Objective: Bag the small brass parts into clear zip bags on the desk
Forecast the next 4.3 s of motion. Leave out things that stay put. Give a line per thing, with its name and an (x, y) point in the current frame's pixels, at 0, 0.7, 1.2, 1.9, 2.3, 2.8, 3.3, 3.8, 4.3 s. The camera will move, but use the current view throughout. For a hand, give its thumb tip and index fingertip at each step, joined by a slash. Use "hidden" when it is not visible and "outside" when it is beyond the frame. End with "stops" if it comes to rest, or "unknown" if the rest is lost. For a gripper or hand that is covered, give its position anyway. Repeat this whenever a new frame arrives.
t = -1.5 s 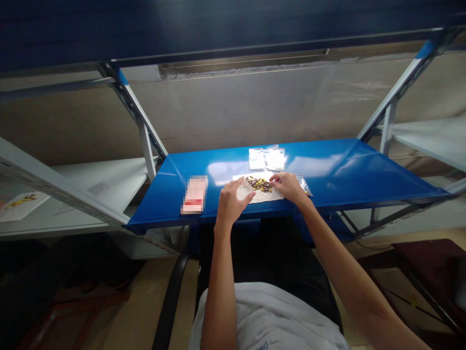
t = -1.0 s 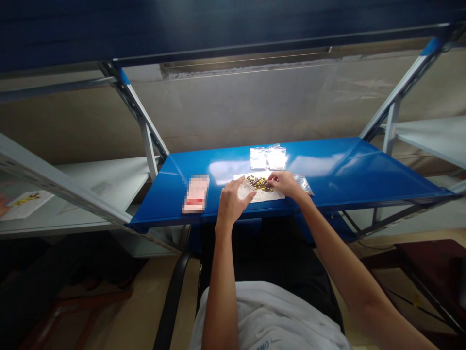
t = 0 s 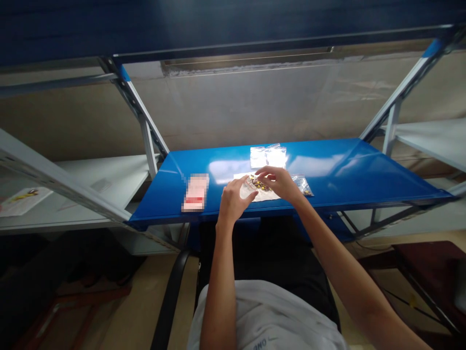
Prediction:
right hand: (259, 178)/(256, 177) (263, 179)/(264, 179) (251, 183)/(252, 189) (267, 184)/(266, 186) (269, 183)/(268, 184) (269, 188)/(267, 191) (251, 186)/(252, 183) (275, 187)/(272, 188) (275, 185)/(272, 188)

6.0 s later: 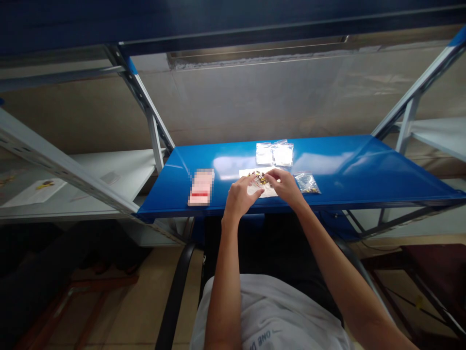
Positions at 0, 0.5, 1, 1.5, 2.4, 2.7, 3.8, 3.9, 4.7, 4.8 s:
clear zip bag: (253, 188) (250, 187) (255, 192) (257, 186) (263, 186) (262, 187) (267, 189) stops
left hand: (262, 189)/(260, 175) (261, 186)/(257, 173) (253, 179)/(253, 174) (252, 177)/(251, 177) (257, 179)/(256, 178) (256, 176)/(256, 178) (259, 178)/(259, 179) (261, 179)/(261, 180) stops
right hand: (266, 176)/(264, 180) (256, 184)/(258, 189) (265, 179)/(266, 184) (264, 182)/(263, 177) (272, 172)/(271, 176) (269, 175)/(269, 180) (264, 178)/(264, 181) (264, 178)/(264, 182) (266, 179)/(264, 184) (270, 182)/(265, 188)

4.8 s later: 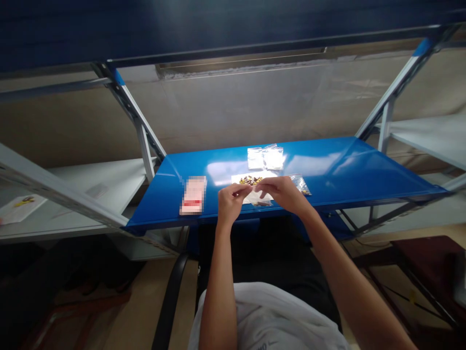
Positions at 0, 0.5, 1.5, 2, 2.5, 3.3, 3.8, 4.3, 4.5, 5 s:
clear zip bag: (260, 196) (303, 192) (317, 184) stops
clear zip bag: hidden hidden (276, 157) (276, 157) (277, 155) (261, 188) (256, 188) (250, 189) (250, 189) (247, 192)
left hand: (254, 188)/(254, 189) (299, 196)/(300, 196) (313, 183)/(311, 184) (275, 168)/(273, 160) (272, 162)/(271, 155) (258, 186)/(257, 184) (253, 193)/(249, 183) (255, 191)/(249, 174) (255, 192)/(248, 176) (253, 193)/(249, 181)
right hand: (260, 188)/(257, 195) (321, 177)/(302, 180) (323, 184)/(319, 181) (286, 159)/(285, 159) (282, 156)/(283, 158) (267, 178)/(270, 178) (267, 175)/(269, 181) (251, 186)/(253, 189) (251, 186)/(252, 188) (269, 190)/(265, 190)

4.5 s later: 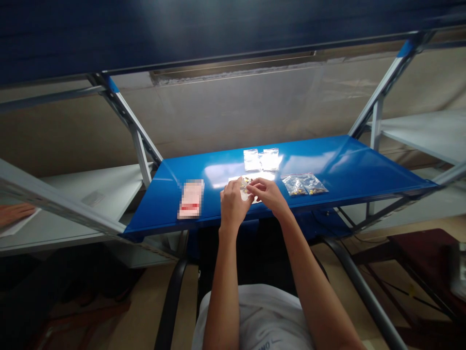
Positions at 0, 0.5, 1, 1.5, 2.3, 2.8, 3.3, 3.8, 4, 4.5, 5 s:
left hand: (251, 192)/(244, 177) (250, 194)/(245, 181) (253, 197)/(248, 183) (255, 196)/(251, 182) (251, 196)/(248, 182) (253, 197)/(249, 182) stops
right hand: (247, 187)/(249, 189) (265, 190)/(262, 190) (263, 186)/(261, 187) (251, 190)/(248, 191) (264, 188)/(261, 188) (265, 185)/(263, 186) (250, 191)/(246, 193) (268, 185)/(265, 184) (267, 186)/(266, 185) (260, 185)/(260, 187) (255, 188)/(252, 188)

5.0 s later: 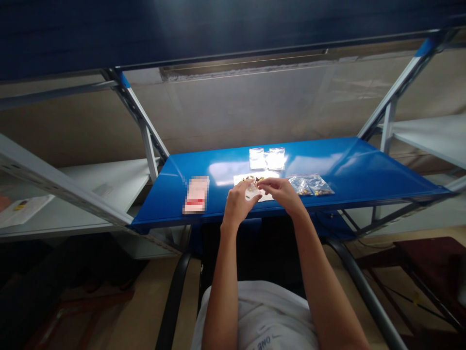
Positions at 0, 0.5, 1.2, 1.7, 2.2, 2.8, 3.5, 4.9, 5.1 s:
clear zip bag: (253, 192) (242, 199) (250, 193) (245, 193) (247, 194) (246, 195) stops
left hand: (261, 195)/(258, 180) (252, 187)/(243, 181) (256, 195)/(252, 182) (252, 196)/(249, 185) (255, 198)/(254, 185) (253, 196)/(249, 184) (255, 196)/(253, 185) (252, 195)/(250, 182) (253, 194)/(249, 181)
right hand: (261, 186)/(257, 186) (272, 185)/(269, 184) (264, 186)/(262, 184) (256, 194)/(253, 195) (248, 189)/(248, 187) (266, 185)/(264, 185) (249, 189)/(247, 189) (250, 187)/(252, 196) (248, 189)/(251, 197)

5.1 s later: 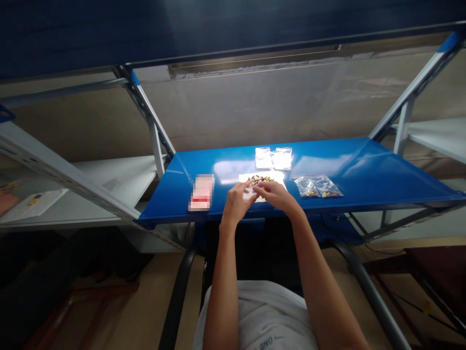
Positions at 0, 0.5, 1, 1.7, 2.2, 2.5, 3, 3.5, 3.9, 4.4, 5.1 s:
clear zip bag: (249, 194) (253, 199) (262, 197) (267, 194) (268, 196) (267, 195) (268, 196) (269, 196) (268, 195) (267, 192) (279, 191)
left hand: (259, 193)/(256, 180) (251, 185)/(250, 180) (256, 186)/(253, 181) (258, 183)/(261, 186) (259, 183)/(262, 188) (263, 183)/(264, 186) (265, 185)/(265, 189) (265, 184)/(266, 187) (263, 183)/(264, 186) (263, 183)/(262, 184) (278, 189)/(274, 191)
right hand: (254, 188)/(257, 196) (261, 190)/(261, 186) (267, 187)/(272, 183) (271, 182)/(270, 184) (270, 183)/(271, 187) (272, 183)/(271, 185) (273, 184)/(275, 186) (273, 185)/(272, 187) (269, 185)/(270, 186) (265, 183)/(266, 187) (282, 182)/(278, 174)

